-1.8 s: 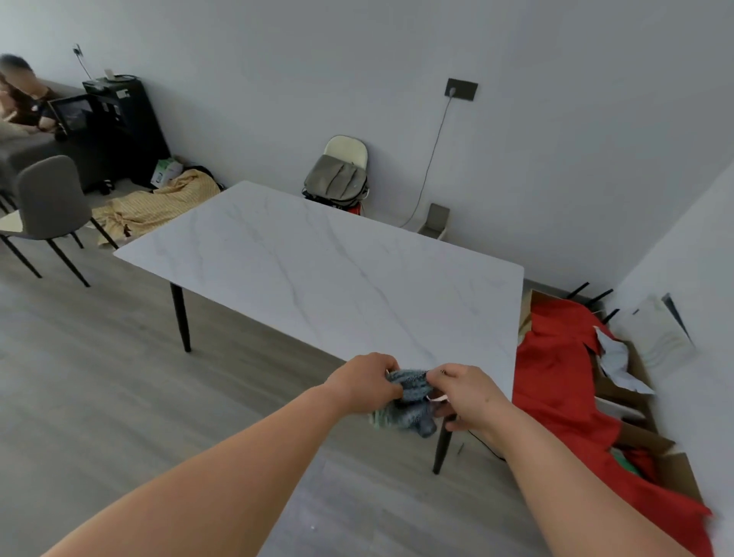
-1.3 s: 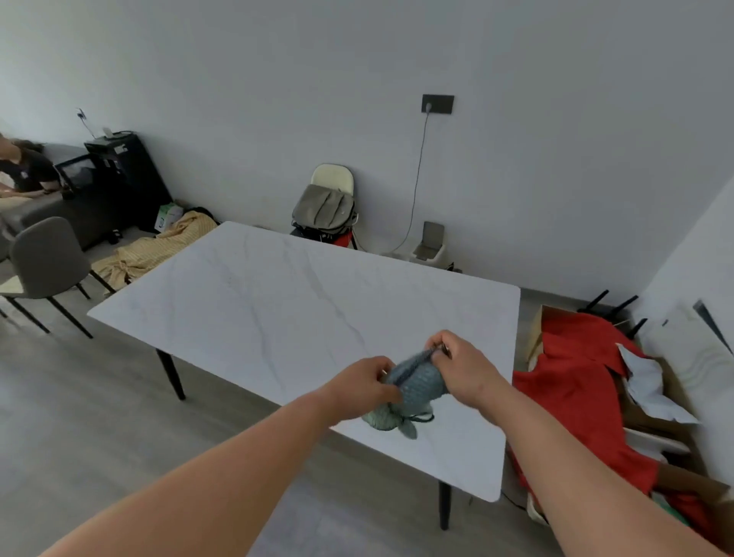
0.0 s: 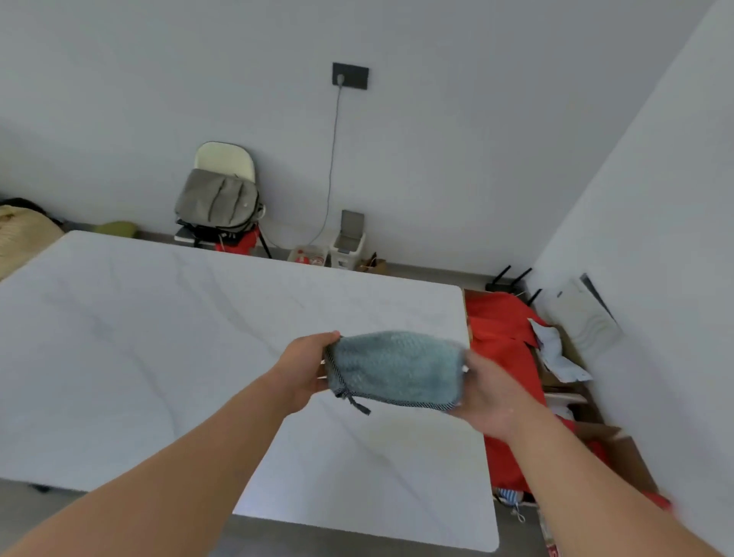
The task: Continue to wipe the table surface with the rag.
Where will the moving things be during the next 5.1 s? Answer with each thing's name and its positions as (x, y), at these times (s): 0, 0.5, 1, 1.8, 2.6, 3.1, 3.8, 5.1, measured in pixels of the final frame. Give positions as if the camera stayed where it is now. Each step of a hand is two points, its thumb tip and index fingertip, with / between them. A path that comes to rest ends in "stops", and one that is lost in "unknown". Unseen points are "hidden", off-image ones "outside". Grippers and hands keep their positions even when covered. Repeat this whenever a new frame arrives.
gray-green cleaning rag: (396, 369) (387, 369) (411, 391) (518, 496) (472, 472) (460, 462) (451, 467) (458, 326)
left hand: (339, 336)/(346, 346) (318, 319)/(321, 338) (352, 323)/(336, 347) (483, 497)/(498, 497) (418, 504)/(418, 481) (396, 496)/(412, 464) (406, 436)/(408, 443) (417, 364)/(396, 332)
right hand: (444, 348)/(433, 351) (450, 371)/(434, 364) (452, 416)/(455, 427) (532, 489)/(526, 490) (463, 503)/(455, 471) (463, 488)/(443, 466) (458, 494)/(437, 472) (448, 336)/(446, 324)

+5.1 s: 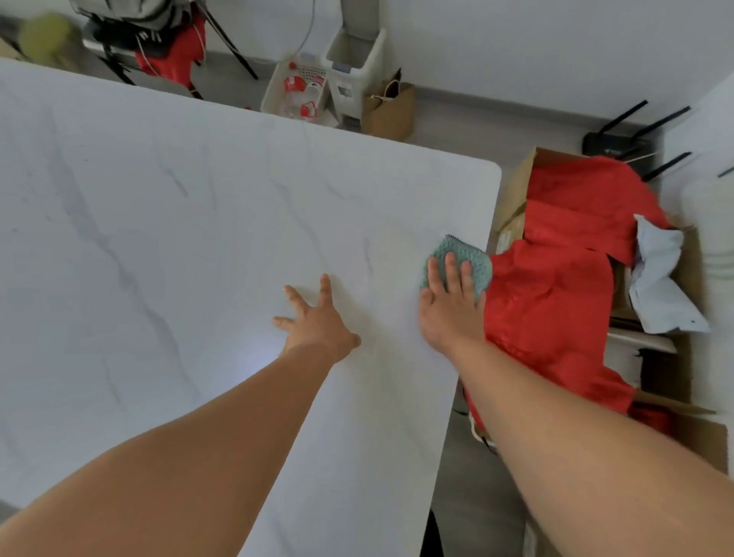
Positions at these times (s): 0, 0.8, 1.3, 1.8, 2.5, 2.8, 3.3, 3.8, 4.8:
gray-green cleaning rag: (458, 269) (393, 229) (364, 220) (384, 261) (386, 259) (329, 422) (273, 555) (230, 541) (202, 514)
left hand: (351, 340)/(324, 274) (357, 326)/(327, 265) (358, 324)/(325, 262) (356, 326)/(322, 262) (332, 319)/(325, 280) (193, 406)/(209, 385) (156, 538)/(129, 473) outside/(133, 471) (89, 496)/(123, 479)
right hand: (430, 287)/(437, 257) (385, 265)/(363, 247) (362, 249)/(341, 241) (380, 292)/(360, 283) (369, 272)/(370, 246) (319, 445)/(315, 439) outside outside/(218, 552) (170, 544)/(183, 528)

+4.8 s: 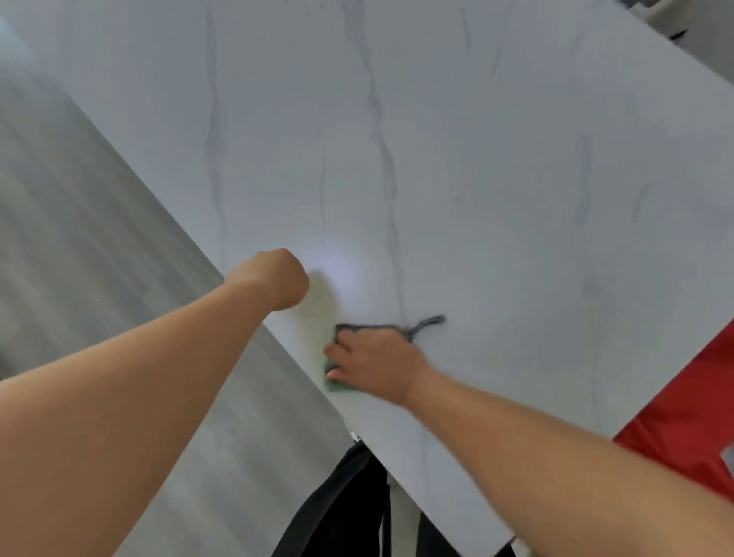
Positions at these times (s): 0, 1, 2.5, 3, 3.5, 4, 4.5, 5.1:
gray-green cleaning rag: (362, 351) (557, 233) outside (608, 69) (504, 190) (412, 291) (338, 339) (330, 278)
left hand: (288, 278)/(305, 282) (470, 205)/(458, 128) (506, 182)/(484, 101) (506, 182)/(484, 103) (443, 146)/(452, 116) (285, 260)/(282, 235) (266, 294)/(260, 229) (265, 292)/(267, 227)
right hand: (330, 358)/(341, 352) (537, 243)/(539, 239) outside (591, 65)/(598, 72) (480, 199)/(484, 196) (395, 312)/(385, 295) (326, 359)/(311, 337) (316, 290)/(308, 268)

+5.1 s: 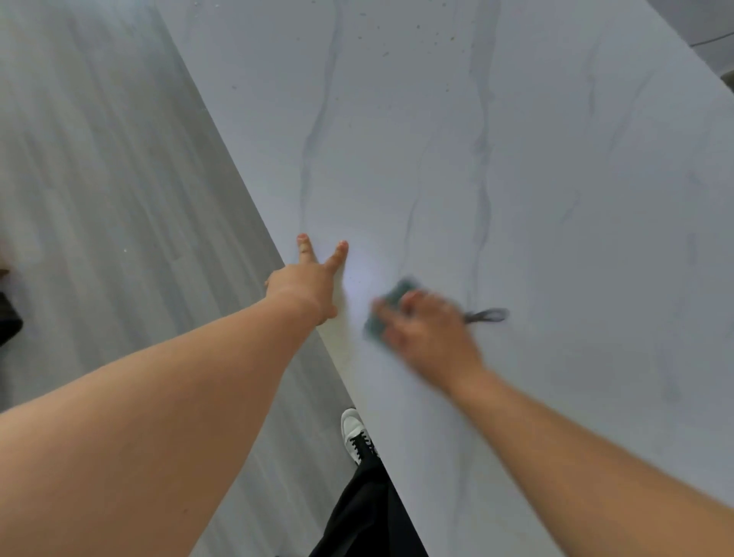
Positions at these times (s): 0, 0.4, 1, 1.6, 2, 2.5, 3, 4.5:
gray-green cleaning rag: (401, 311) (361, 341) (420, 230) (411, 223) (496, 183) (645, 177) outside (575, 78)
left hand: (329, 306)/(348, 241) (331, 307)/(348, 241) (270, 206)/(302, 188) (282, 220)/(298, 161) (282, 166)/(300, 176) (459, 146)/(471, 129) (512, 177)/(520, 89) (515, 168)/(521, 84)
right hand: (385, 320)/(381, 295) (349, 364)/(335, 331) (404, 226)/(419, 216) (398, 222)/(419, 198) (477, 177)/(498, 163) (620, 185)/(649, 168) (711, 162)/outside (558, 95)/(543, 72)

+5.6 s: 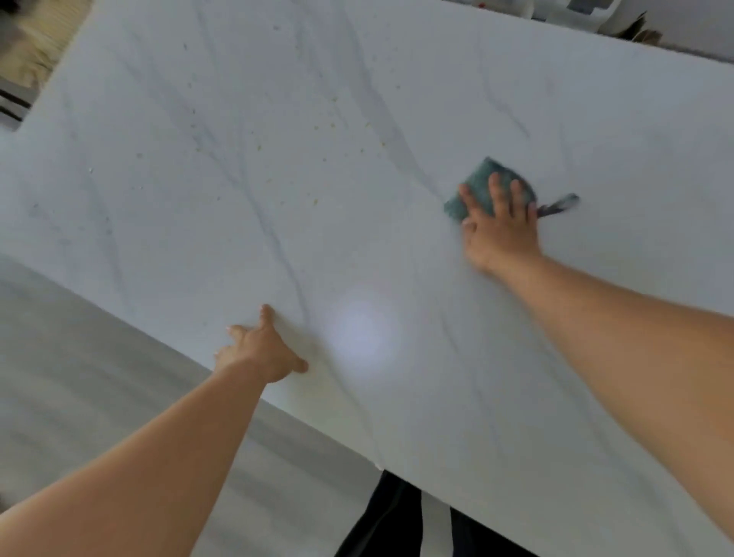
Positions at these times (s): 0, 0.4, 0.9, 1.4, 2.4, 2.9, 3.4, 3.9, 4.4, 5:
gray-green cleaning rag: (490, 194) (391, 340) (395, 283) (396, 253) (444, 186) (519, 122) (528, 77) (511, 40) (467, 33) (388, 156)
left hand: (308, 366)/(262, 305) (309, 372)/(263, 307) (264, 350)/(255, 307) (253, 366)/(222, 302) (229, 305)/(235, 294) (345, 255)/(317, 198) (373, 239)/(350, 162) (366, 239)/(349, 161) (367, 237)/(348, 160) (372, 237)/(350, 166)
right hand: (467, 219)/(462, 190) (395, 365)/(372, 340) (386, 310)/(373, 280) (373, 281)/(381, 246) (421, 211)/(429, 179) (487, 137)/(505, 115) (500, 90)/(508, 64) (485, 54)/(493, 25) (446, 55)/(442, 30) (393, 183)/(370, 165)

